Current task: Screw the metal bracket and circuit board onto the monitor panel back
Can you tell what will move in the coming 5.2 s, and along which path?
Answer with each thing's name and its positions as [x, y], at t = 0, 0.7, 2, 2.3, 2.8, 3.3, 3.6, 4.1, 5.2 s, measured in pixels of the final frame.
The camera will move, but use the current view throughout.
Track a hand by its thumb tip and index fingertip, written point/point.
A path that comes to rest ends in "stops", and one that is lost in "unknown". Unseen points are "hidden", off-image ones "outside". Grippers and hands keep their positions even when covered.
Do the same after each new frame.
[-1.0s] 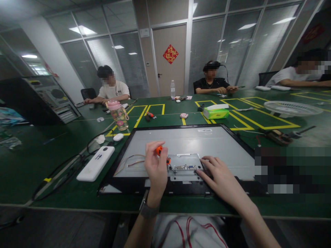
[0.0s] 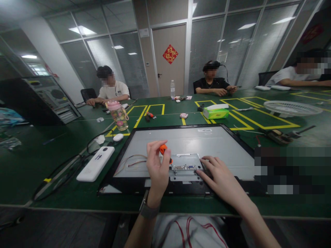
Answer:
left hand: [166, 149]/[166, 143] [164, 148]/[167, 140] [164, 147]/[166, 142] [154, 148]/[161, 139] [153, 147]/[162, 142] [161, 147]/[162, 137] [157, 147]/[163, 138] [156, 147]/[163, 139] [165, 147]/[165, 142]

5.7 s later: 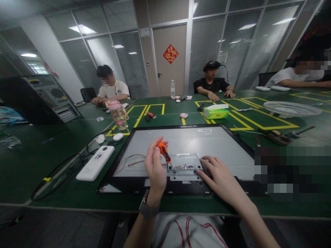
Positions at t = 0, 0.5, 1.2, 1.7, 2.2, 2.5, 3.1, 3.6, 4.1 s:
left hand: [155, 147]/[162, 140] [155, 148]/[159, 139] [157, 148]/[162, 143] [157, 147]/[163, 141] [162, 146]/[163, 142] [153, 150]/[162, 144] [163, 147]/[164, 144] [159, 147]/[163, 143] [163, 147]/[164, 143]

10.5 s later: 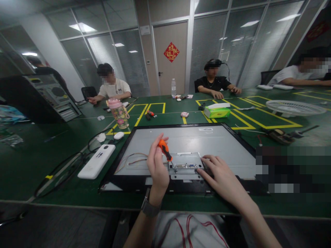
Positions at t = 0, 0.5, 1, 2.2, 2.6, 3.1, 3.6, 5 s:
orange and black screwdriver: [167, 154] [167, 154] [167, 154] [167, 155] [166, 157] [167, 155] [168, 153] [185, 154]
left hand: [157, 146]/[163, 137] [158, 146]/[163, 136] [158, 146]/[163, 137] [164, 147]/[167, 142] [166, 146]/[166, 143] [164, 146]/[166, 142] [162, 146]/[165, 137] [185, 152]/[180, 142]

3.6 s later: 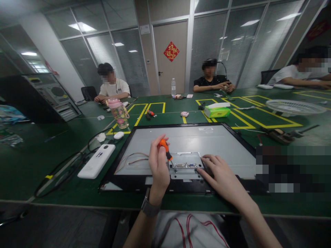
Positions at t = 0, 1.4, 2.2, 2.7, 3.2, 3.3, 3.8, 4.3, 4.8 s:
orange and black screwdriver: [168, 153] [184, 154] [186, 153] [201, 151] [196, 152] [195, 152] [194, 152] stops
left hand: [162, 146]/[164, 136] [185, 151]/[180, 142] [185, 150]/[183, 138] [206, 151]/[210, 138] [192, 143]/[200, 136] [195, 146]/[200, 141] [198, 145]/[199, 142] [194, 143]/[196, 138] [192, 144]/[194, 135]

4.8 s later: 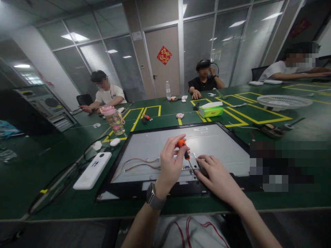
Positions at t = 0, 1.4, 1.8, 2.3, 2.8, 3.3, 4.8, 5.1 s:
orange and black screwdriver: [185, 152] [176, 151] [175, 151] [176, 151] [177, 151] [177, 151] [180, 152] [184, 153]
left hand: [184, 147]/[186, 137] [174, 144]/[174, 135] [173, 144]/[173, 134] [174, 144]/[174, 135] [175, 144]/[175, 135] [176, 145]/[175, 135] [180, 146]/[180, 137] [185, 148]/[185, 140]
right hand: [197, 169]/[194, 162] [194, 171]/[190, 176] [195, 170]/[191, 174] [198, 171]/[192, 174] [197, 173]/[190, 177] [191, 172]/[193, 177] stops

